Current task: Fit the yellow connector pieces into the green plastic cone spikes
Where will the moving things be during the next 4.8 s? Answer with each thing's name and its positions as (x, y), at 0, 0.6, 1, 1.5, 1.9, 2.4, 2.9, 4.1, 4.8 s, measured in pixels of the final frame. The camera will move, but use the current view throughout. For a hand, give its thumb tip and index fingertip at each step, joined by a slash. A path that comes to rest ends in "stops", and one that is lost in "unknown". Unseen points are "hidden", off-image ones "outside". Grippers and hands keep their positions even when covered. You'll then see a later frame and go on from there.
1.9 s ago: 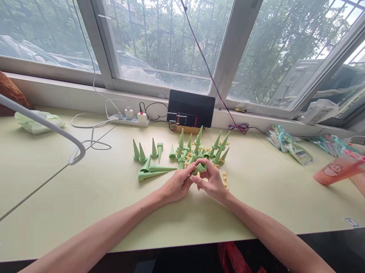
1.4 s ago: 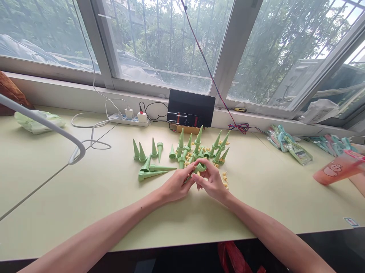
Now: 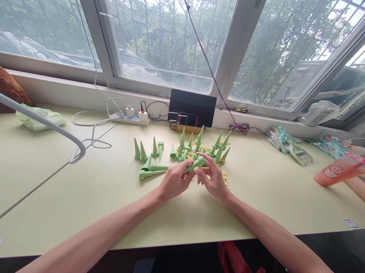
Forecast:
green plastic cone spike: (195, 165) (195, 168) (194, 171) (191, 170) (191, 170) (191, 170) (191, 171) (186, 163) (175, 160)
yellow connector piece: (197, 170) (202, 169) (200, 174) (195, 171) (194, 172) (194, 173) (194, 173) (187, 169) hidden
left hand: (195, 171)/(195, 166) (195, 173)/(198, 165) (195, 171)/(196, 173) (195, 164)/(192, 173) (194, 161)/(192, 172) (193, 163)/(190, 173) (193, 163)/(191, 173) (188, 155)/(191, 163) (183, 157)/(175, 165)
right hand: (196, 171)/(198, 155) (204, 170)/(197, 158) (202, 170)/(197, 190) (194, 174)/(194, 179) (194, 174)/(195, 182) (193, 174)/(194, 181) (193, 175)/(195, 181) (192, 179)/(192, 183) (198, 167)/(201, 179)

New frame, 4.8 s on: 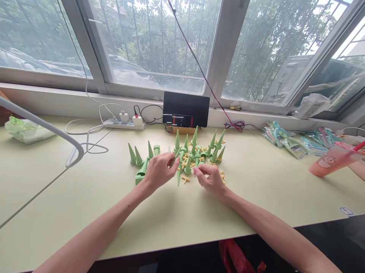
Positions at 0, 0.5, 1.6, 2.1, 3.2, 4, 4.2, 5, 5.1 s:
green plastic cone spike: (171, 162) (178, 176) (178, 184) (178, 184) (178, 186) (178, 184) (177, 181) (179, 177) (180, 177)
yellow connector piece: hidden hidden hidden hidden hidden hidden (209, 171) (203, 180) (203, 180)
left hand: (179, 159)/(172, 167) (183, 168)/(180, 162) (187, 169)/(177, 179) (184, 166)/(178, 176) (186, 168)/(179, 179) (184, 165)/(178, 175) (184, 166)/(182, 169) (184, 172)/(180, 172) (184, 173)/(179, 173)
right hand: (194, 168)/(198, 180) (202, 160)/(205, 170) (207, 169)/(212, 173) (214, 175)/(214, 177) (214, 177)/(215, 178) (207, 168)/(211, 170) (200, 172)/(204, 174) (192, 178)/(192, 184) (191, 178)/(192, 183)

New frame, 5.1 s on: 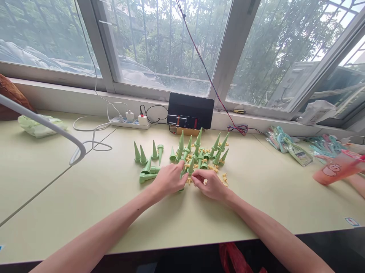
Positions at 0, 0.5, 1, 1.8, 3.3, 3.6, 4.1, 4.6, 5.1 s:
green plastic cone spike: (182, 177) (183, 177) (181, 169) (181, 167) (182, 169) stops
yellow connector piece: (205, 181) (205, 182) (206, 180) (195, 172) (192, 176) stops
left hand: (187, 173)/(182, 173) (182, 174)/(182, 174) (183, 167)/(183, 166) (184, 164)/(183, 163) (187, 166)/(185, 166) stops
right hand: (194, 178)/(194, 184) (192, 179)/(194, 183) (195, 175)/(195, 178) (196, 172)/(197, 172) (191, 177)/(191, 177) (192, 176)/(193, 183) (191, 182)/(201, 186) (192, 179)/(202, 187) (192, 178)/(195, 182)

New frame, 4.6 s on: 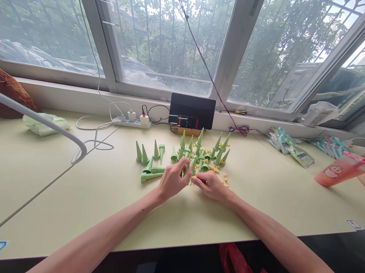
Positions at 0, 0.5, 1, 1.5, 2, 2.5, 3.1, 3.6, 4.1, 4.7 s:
right hand: (193, 179)/(203, 187) (193, 178)/(196, 182) (194, 177)/(197, 181) (194, 178)/(194, 178) (193, 179)/(194, 178) (193, 179)/(193, 179) (193, 179)/(194, 182) (193, 179)/(194, 183) (194, 178)/(195, 182) (193, 178)/(194, 178)

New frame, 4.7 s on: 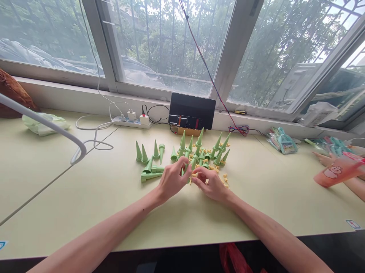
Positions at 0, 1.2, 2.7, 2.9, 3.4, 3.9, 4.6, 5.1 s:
left hand: (190, 167)/(188, 167) (195, 171)/(195, 172) (195, 173)/(194, 173) (195, 174)/(194, 174) (196, 175)/(196, 175) (196, 171)/(195, 170) (194, 172)/(194, 175) (193, 173)/(193, 176)
right hand: (193, 178)/(194, 178) (196, 174)/(197, 175) (197, 174)/(197, 175) (197, 174)/(199, 177) (198, 173)/(202, 180) (197, 171)/(196, 173) stops

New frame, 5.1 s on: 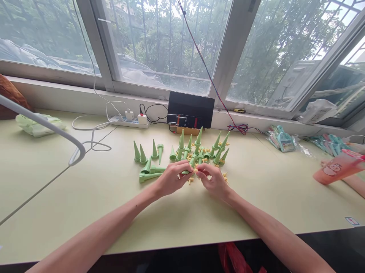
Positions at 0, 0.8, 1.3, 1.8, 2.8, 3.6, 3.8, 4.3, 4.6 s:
green plastic cone spike: (186, 172) (185, 171) (186, 172) (186, 172) (186, 174) (185, 170) (181, 164) (169, 151) (168, 148)
yellow connector piece: (196, 171) (196, 170) (196, 172) (196, 172) (196, 174) (196, 170) (193, 163) (179, 151) (177, 150)
left hand: (192, 172)/(192, 176) (192, 172)/(193, 176) (192, 173)/(192, 176) (192, 173)/(192, 178) (191, 174)/(191, 179) (192, 171)/(192, 174) (191, 165)/(190, 167) (179, 150)/(175, 150) (178, 149)/(174, 149)
right hand: (197, 172)/(196, 174) (198, 172)/(198, 174) (198, 173)/(199, 175) (197, 173)/(200, 177) (198, 173)/(201, 178) (199, 169)/(203, 178) (201, 168)/(204, 178) stops

